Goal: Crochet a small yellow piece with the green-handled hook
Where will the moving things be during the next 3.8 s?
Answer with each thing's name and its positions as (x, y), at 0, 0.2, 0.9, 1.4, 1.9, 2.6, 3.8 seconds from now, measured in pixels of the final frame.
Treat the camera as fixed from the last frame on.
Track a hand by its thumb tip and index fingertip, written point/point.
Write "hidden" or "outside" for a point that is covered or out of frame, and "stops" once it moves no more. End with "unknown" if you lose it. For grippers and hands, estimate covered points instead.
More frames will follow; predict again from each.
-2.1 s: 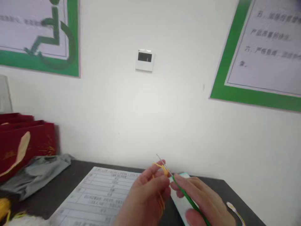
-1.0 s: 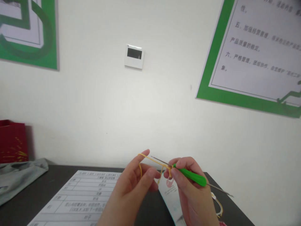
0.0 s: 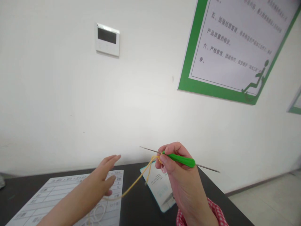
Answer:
green-handled crochet hook: (180, 159) (178, 157) (161, 168) (163, 168) (169, 166) (166, 170) (167, 166)
small yellow crochet piece with yarn strand: (158, 158) (157, 158) (139, 171) (142, 170) (146, 166) (142, 169) (144, 167)
left hand: (120, 170)/(121, 156) (110, 169)/(116, 153) (138, 165)/(128, 145) (127, 162)/(124, 145) (127, 159)/(123, 144) (141, 170)/(131, 147) (135, 163)/(129, 145)
right hand: (160, 155)/(166, 156) (159, 154)/(164, 154) (142, 168)/(144, 164) (142, 169)/(146, 165) (151, 163)/(152, 161) (144, 167)/(146, 164) (146, 164)/(149, 163)

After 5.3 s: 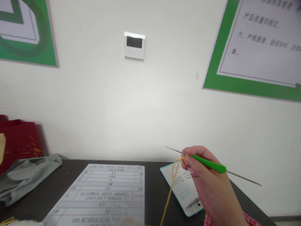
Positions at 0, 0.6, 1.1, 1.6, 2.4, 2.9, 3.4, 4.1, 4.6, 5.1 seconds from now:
green-handled crochet hook: (209, 164) (209, 166) (210, 168) (204, 170) (213, 173) (215, 175) (202, 178) (200, 179) (200, 188) (199, 191)
small yellow crochet piece with yarn strand: (182, 159) (184, 161) (182, 163) (175, 166) (182, 166) (183, 167) (175, 171) (171, 170) (169, 167) (168, 168)
right hand: (185, 155)/(186, 154) (185, 159)/(188, 155) (184, 160)/(186, 157) (179, 164)/(181, 163) (187, 165)/(189, 165) (186, 165)/(188, 165) (180, 169)/(181, 166) (183, 165)/(176, 165) (175, 171)/(174, 173) (173, 174)/(172, 173)

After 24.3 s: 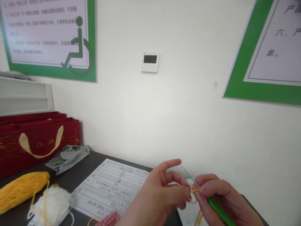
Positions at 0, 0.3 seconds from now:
left hand: (199, 195)/(180, 162) (194, 201)/(188, 171)

